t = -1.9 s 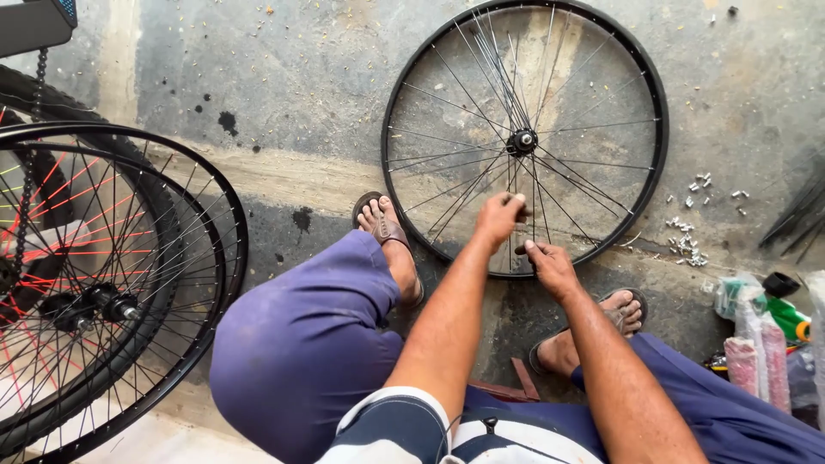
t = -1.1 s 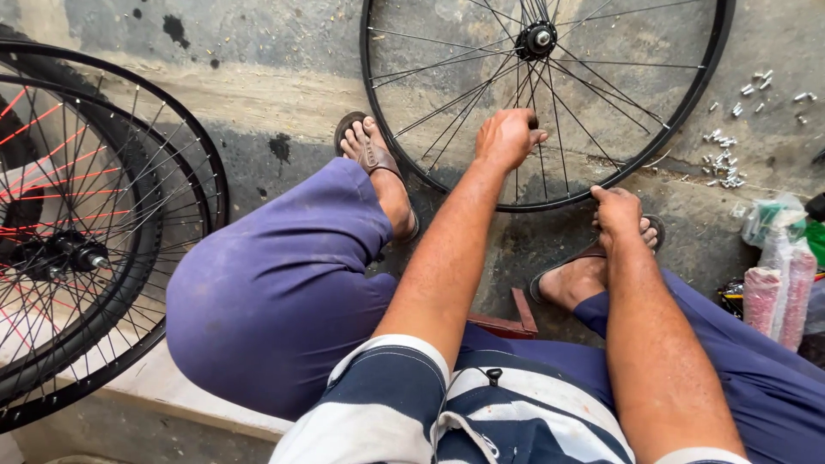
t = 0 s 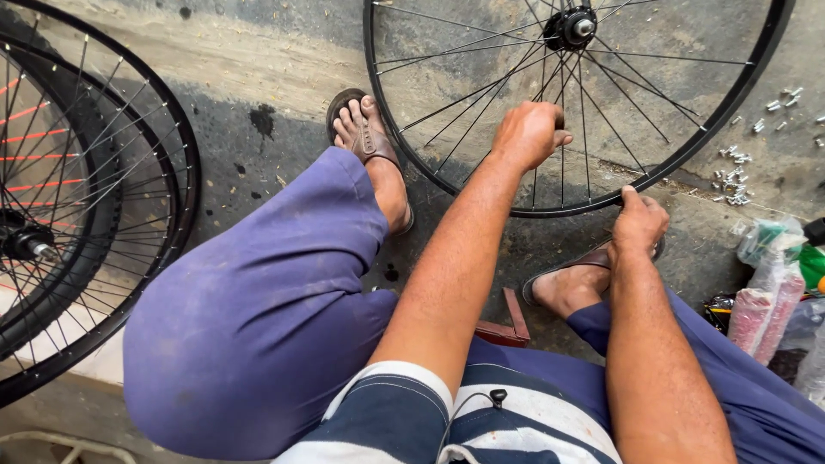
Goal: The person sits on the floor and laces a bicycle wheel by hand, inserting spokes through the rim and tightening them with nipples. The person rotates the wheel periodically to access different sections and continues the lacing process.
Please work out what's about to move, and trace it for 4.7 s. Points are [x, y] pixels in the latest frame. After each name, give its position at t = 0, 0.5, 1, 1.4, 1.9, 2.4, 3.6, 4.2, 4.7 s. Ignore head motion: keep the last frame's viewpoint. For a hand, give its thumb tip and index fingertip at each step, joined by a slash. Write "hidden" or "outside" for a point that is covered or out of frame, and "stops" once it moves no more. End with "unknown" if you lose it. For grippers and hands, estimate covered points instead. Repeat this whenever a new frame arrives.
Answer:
black bicycle wheel with spokes and hub: [571, 31] [569, 46] [577, 33] [569, 25] [556, 10] [555, 8] [552, 10] [545, 14] [544, 20]
left hand: [572, 137]/[562, 131] [570, 153]/[558, 146] [574, 194]/[561, 180] [590, 195]/[569, 176] [622, 170]/[600, 161] [612, 172]/[593, 167] [600, 176]/[594, 175] [596, 192]/[615, 176] [605, 184]/[616, 184]
right hand: [627, 185]/[626, 195] [625, 199]/[625, 206] [633, 195]/[637, 208] [655, 175]/[652, 182] [642, 228]/[644, 215] [641, 210]/[632, 202] [604, 201]/[608, 194] [597, 199]/[602, 189] [595, 199]/[597, 191]

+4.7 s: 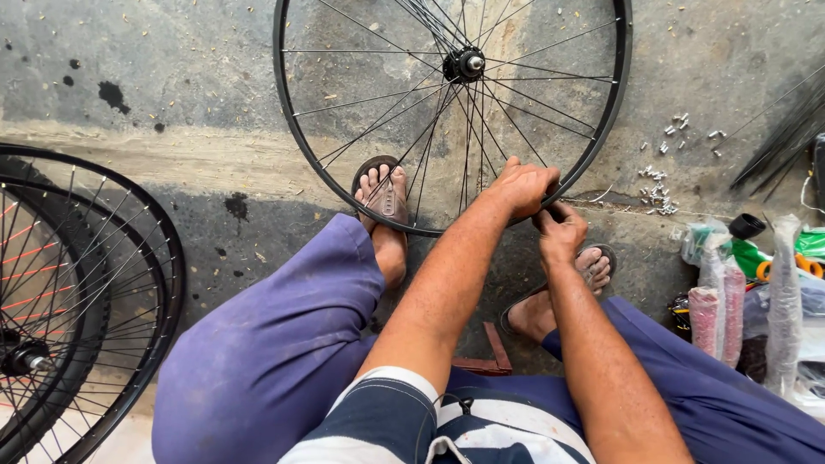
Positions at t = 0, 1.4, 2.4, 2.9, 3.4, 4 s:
black bicycle wheel with spokes and hub: [460, 66] [458, 67] [451, 174] [450, 120] [460, 58] [461, 59]
left hand: [542, 195]/[551, 193] [541, 192]/[549, 195] [552, 186]/[571, 165] [540, 202]/[558, 181] [532, 162]/[549, 154] [535, 160]/[555, 152]
right hand: [540, 209]/[541, 201] [545, 210]/[546, 204] [544, 211]/[546, 202] [548, 204]/[547, 204] [549, 199]/[543, 208] [555, 199]/[544, 208]

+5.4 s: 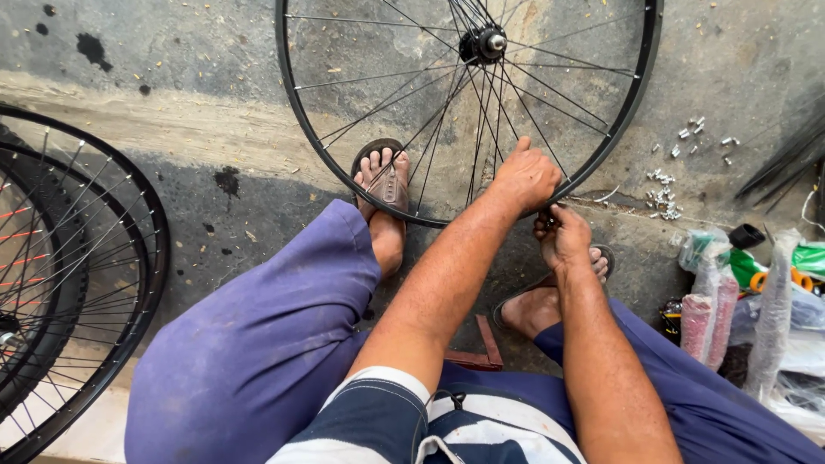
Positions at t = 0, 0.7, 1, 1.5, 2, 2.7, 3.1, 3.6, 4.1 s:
black bicycle wheel with spokes and hub: [477, 46] [477, 46] [478, 48] [476, 45] [474, 38] [478, 37] [456, 62] [468, 55] [472, 55]
left hand: [545, 178]/[538, 191] [546, 175]/[537, 191] [545, 176]/[536, 194] [524, 149]/[534, 126] [491, 153]/[482, 152] [497, 185]/[491, 173] [548, 187]/[538, 180] [568, 182]/[555, 178] [569, 185]/[552, 186]
right hand: [556, 205]/[552, 209] [556, 204]/[551, 208] [556, 203]/[551, 209] [556, 194]/[549, 202] [550, 186]/[550, 184] [552, 170]/[551, 165] [600, 165]/[600, 159] [580, 214]/[586, 208] [574, 207]/[579, 200]

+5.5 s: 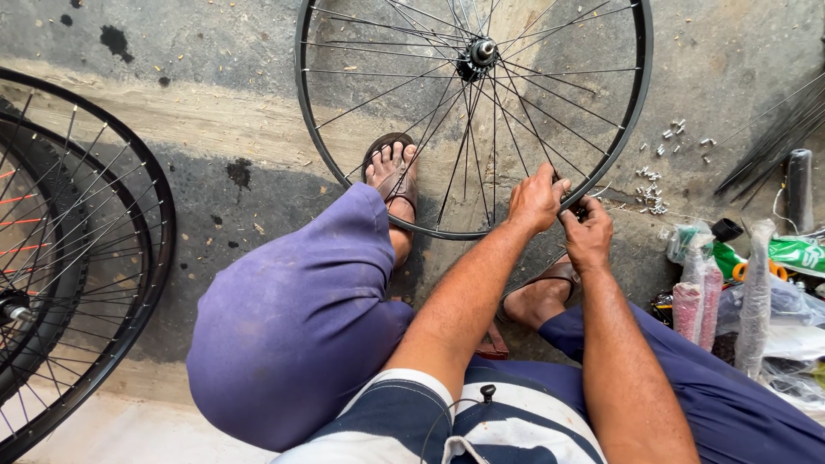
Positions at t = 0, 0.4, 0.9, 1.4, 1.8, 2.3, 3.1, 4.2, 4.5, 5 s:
left hand: [568, 180]/[554, 183] [568, 180]/[553, 183] [568, 177]/[552, 183] [562, 172]/[551, 177] [565, 176]/[553, 179] [566, 170]/[549, 171] [565, 174]/[553, 178] [564, 183]/[553, 186] [563, 180]/[550, 186] [533, 124]/[523, 117]
right hand: [565, 209]/[569, 202] [569, 205]/[573, 198] [569, 207]/[575, 198] [567, 209]/[575, 199] [585, 197]/[576, 205] [578, 197]/[570, 206] [578, 200]/[572, 208] [576, 202]/[570, 210] [576, 200]/[571, 208] [563, 176]/[560, 184]

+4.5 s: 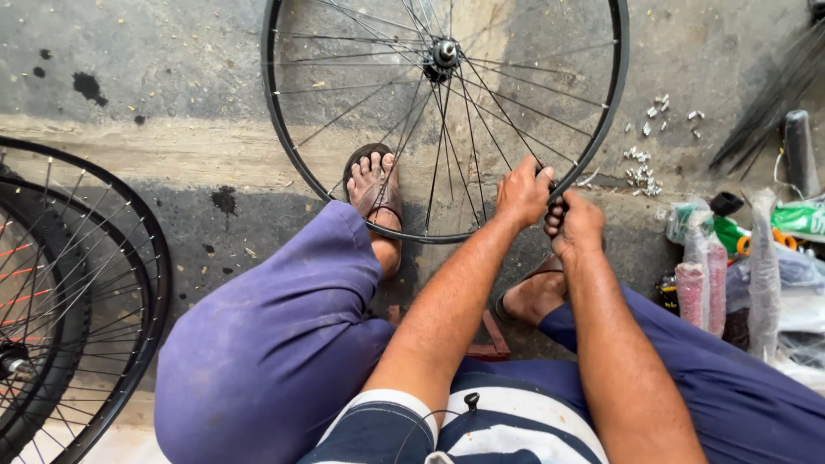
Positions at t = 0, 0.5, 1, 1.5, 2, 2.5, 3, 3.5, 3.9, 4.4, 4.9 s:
black bicycle wheel with spokes and hub: [442, 63] [448, 55] [450, 56] [449, 56] [452, 51] [455, 52] [456, 48] [474, 62] [478, 62] stops
left hand: [549, 170]/[537, 177] [508, 118]/[498, 112] [434, 102]/[432, 98] [475, 94]/[429, 84] [477, 95]/[485, 91] [490, 164]/[473, 155] [518, 180]/[499, 172] [560, 182]/[540, 174] [563, 185]/[544, 177] stops
right hand: [565, 189]/[561, 197] [549, 166]/[548, 174] [545, 161]/[547, 171] [545, 164]/[545, 171] [538, 161]/[547, 160] [540, 160]/[550, 158] [550, 160]/[558, 161] [594, 207]/[596, 193] [588, 212]/[590, 205] [594, 209]/[598, 205] [575, 215]/[581, 205]

